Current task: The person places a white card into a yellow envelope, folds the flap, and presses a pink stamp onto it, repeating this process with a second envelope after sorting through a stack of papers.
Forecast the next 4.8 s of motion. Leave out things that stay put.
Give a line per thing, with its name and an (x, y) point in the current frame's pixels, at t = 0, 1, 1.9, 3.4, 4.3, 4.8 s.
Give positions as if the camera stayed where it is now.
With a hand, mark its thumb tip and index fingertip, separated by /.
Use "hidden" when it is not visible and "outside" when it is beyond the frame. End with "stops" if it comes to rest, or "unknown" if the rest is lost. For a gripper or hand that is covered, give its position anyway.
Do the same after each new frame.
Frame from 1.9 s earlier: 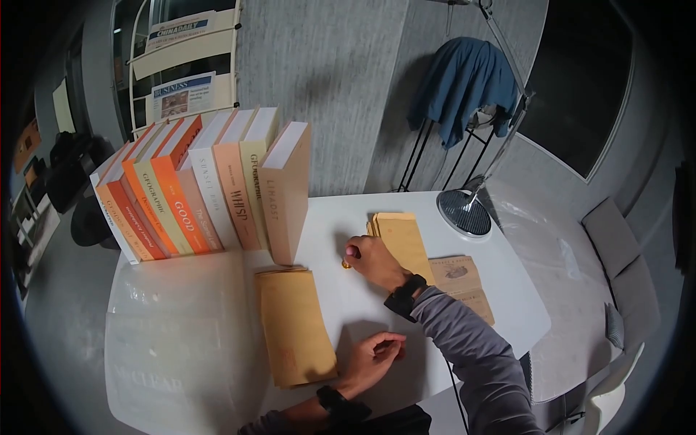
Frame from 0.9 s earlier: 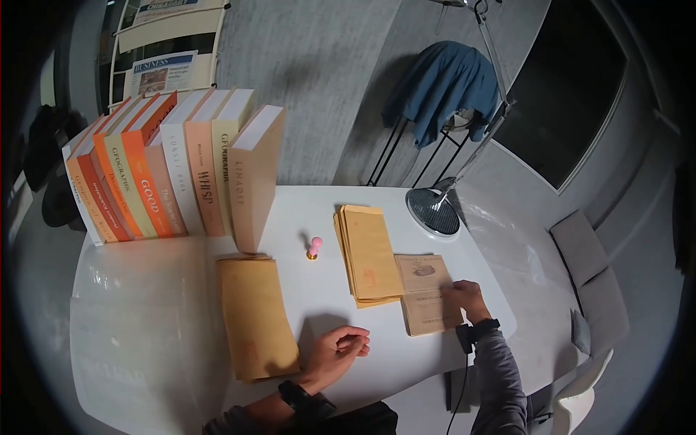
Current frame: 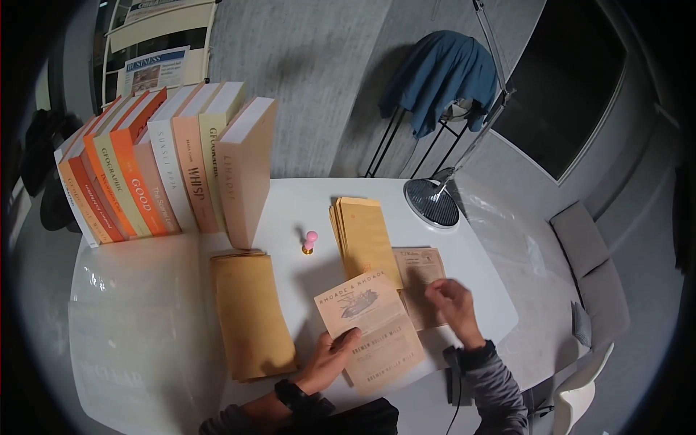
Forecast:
Walters printed brown sheet: (421, 281) (438, 285) (420, 294) (428, 306) (420, 307) (408, 292)
brown sheet with round emblem: hidden hidden hidden (422, 258) (422, 258) (442, 305)
left hand: (359, 335)/(362, 327) (363, 336)/(367, 330) (363, 336)/(362, 325) (353, 330)/(355, 316) (348, 325)/(350, 313) (340, 320)/(342, 311)
right hand: (428, 294)/(432, 289) (467, 274)/(460, 277) (440, 308)/(442, 306) (445, 307)/(439, 308) (442, 298)/(430, 303) (458, 302)/(451, 299)

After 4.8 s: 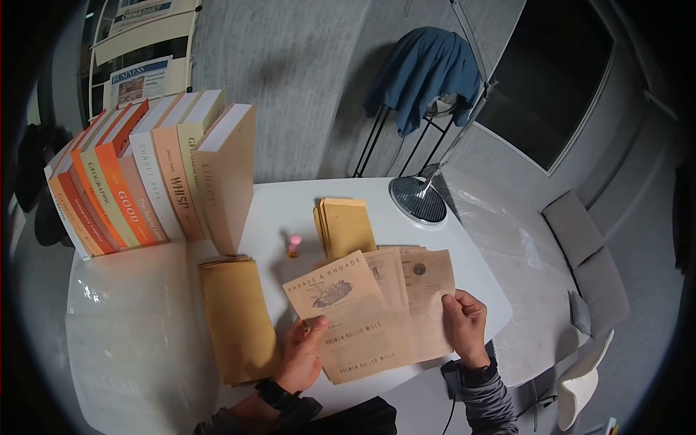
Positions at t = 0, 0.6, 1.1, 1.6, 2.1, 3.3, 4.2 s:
Rhoads printed sheet with white back: (346, 319) (352, 324) (360, 331) (373, 342) (362, 335) (365, 338) (423, 306)
brown sheet with round emblem: (427, 302) (420, 300) (412, 296) hidden hidden hidden hidden
left hand: (325, 321)/(327, 312) (334, 326)/(334, 313) (341, 333)/(332, 308) (323, 320)/(332, 309) (335, 331)/(334, 312) (345, 343)/(343, 335) (369, 294)/(368, 276)
right hand: (444, 299)/(437, 296) (421, 315)/(412, 301) (390, 327)/(386, 312) (395, 339)/(399, 338) (407, 322)/(403, 306) (376, 341)/(373, 333) (437, 314)/(419, 308)

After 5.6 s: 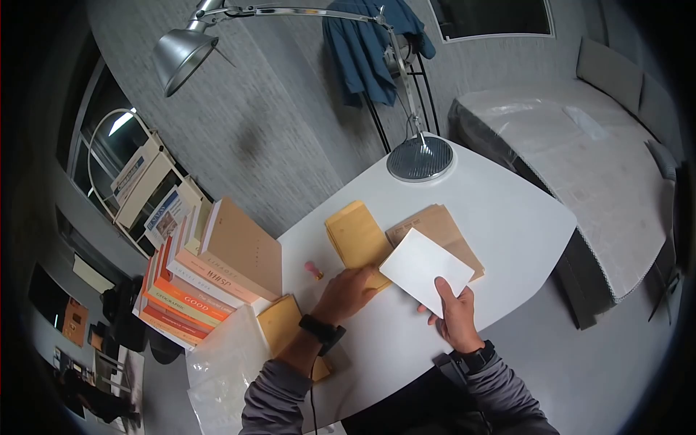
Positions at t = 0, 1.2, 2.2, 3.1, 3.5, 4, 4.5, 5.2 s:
Rhoads printed sheet with white back: (426, 272) (425, 274) (421, 274) (422, 294) (419, 310) (422, 316) (417, 318) (407, 310)
yellow envelope: (360, 241) (360, 241) (354, 331) (351, 330) (333, 327) (333, 326) (339, 331) (354, 338)
left hand: (374, 289)/(373, 273) (362, 289)/(362, 281) (360, 359)/(336, 308) (356, 349)/(337, 295) (347, 347)/(333, 293) (347, 350)/(338, 294) (354, 355)/(351, 301) (367, 359)/(358, 305)
right hand: (443, 277)/(429, 277) (439, 278)/(429, 278) (434, 280)/(425, 279) (434, 295)/(433, 300) (429, 310)/(432, 312) (431, 316)/(438, 317) (425, 314)/(431, 311) (408, 316)/(418, 305)

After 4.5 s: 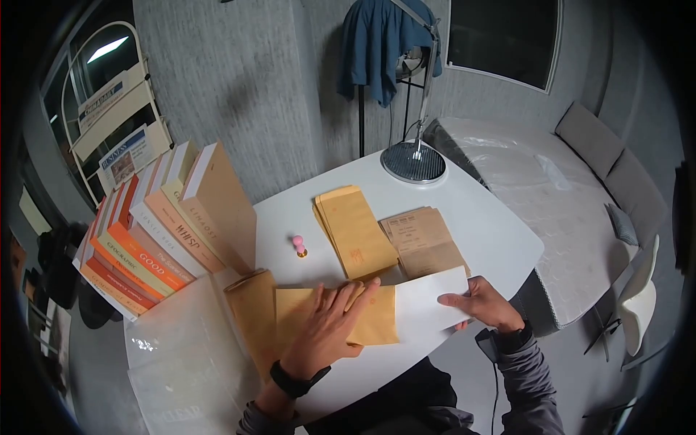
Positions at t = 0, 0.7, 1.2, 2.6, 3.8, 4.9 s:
pink stamp with brass base: (299, 246) (299, 246) (299, 246) (299, 246) (299, 246) (310, 288)
yellow envelope: (337, 315) (356, 323) (357, 308) (360, 345) (333, 334) (336, 316)
left hand: (358, 342)/(373, 282) (375, 345)/(380, 286) (381, 336)/(365, 272) (328, 302)/(331, 287) (294, 294)/(296, 291) (292, 298)/(295, 292)
right hand: (441, 300)/(439, 299) (428, 301)/(429, 293) (421, 295)/(416, 284) (393, 293)/(379, 281) (331, 277)/(327, 274) (307, 295)/(304, 285)

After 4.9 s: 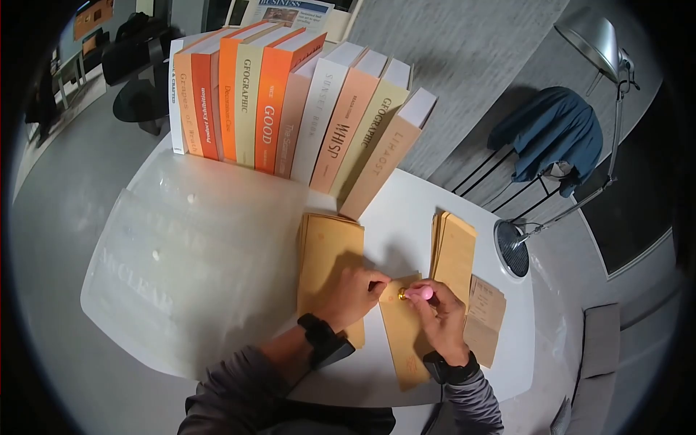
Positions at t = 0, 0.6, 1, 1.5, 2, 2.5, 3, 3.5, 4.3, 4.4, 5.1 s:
pink stamp with brass base: (416, 294) (430, 264) (424, 258) stops
yellow envelope: (408, 330) (410, 332) (394, 340) (398, 327) (400, 341) (413, 333) (374, 304) (346, 301) (362, 293) stops
yellow envelope: (455, 254) (455, 254) (455, 254) (455, 254) (455, 254) (455, 254) (455, 254) (455, 254) (455, 254) (454, 270) (481, 276)
left hand: (383, 284)/(387, 280) (384, 286)/(390, 277) (385, 283)/(393, 281) (387, 266)/(394, 261) (404, 281)/(399, 278) (331, 239)/(335, 233) (328, 252)/(340, 234) (326, 259)/(343, 233) (430, 332)/(437, 318) (437, 334)/(440, 325) (420, 331)/(422, 325)
right hand: (412, 299)/(414, 288) (427, 265)/(427, 262) (423, 264)/(422, 258) (416, 321)/(409, 315) (411, 336)/(403, 332) (430, 325)/(423, 325) (396, 290)/(384, 291) (363, 294)/(369, 299) (467, 306)/(484, 296) (460, 307)/(483, 296) (493, 304)/(487, 308)

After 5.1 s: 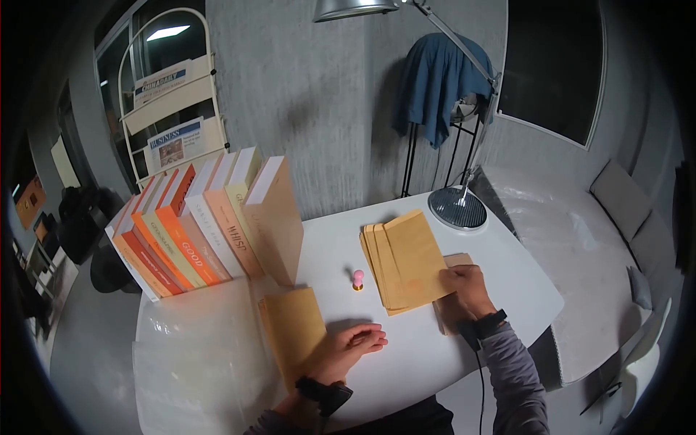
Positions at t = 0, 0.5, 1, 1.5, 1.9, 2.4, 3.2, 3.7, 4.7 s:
yellow envelope: (419, 259) (376, 344) (362, 354) (362, 356) (384, 356) (387, 392) stops
brown sheet with boxed heading: (452, 304) (452, 304) (452, 304) (452, 304) (457, 292) (464, 291) (401, 340) (394, 346) (395, 347)
Town Hall printed brown sheet: hidden hidden hidden hidden hidden hidden (454, 289) (460, 290) (474, 281)
left hand: (375, 336)/(380, 331) (348, 321)/(371, 320) (333, 322)/(386, 322) (365, 333)/(384, 330) (378, 341)/(382, 329) (374, 343)/(372, 323) (378, 341)/(384, 338) stops
right hand: (445, 274)/(444, 280) (403, 378)/(396, 378) (393, 391)/(385, 393) (451, 321)/(476, 287) (463, 316)/(488, 280) (491, 295)/(493, 293) (441, 336)/(439, 338) (473, 297)/(484, 293) (501, 284)/(498, 285)

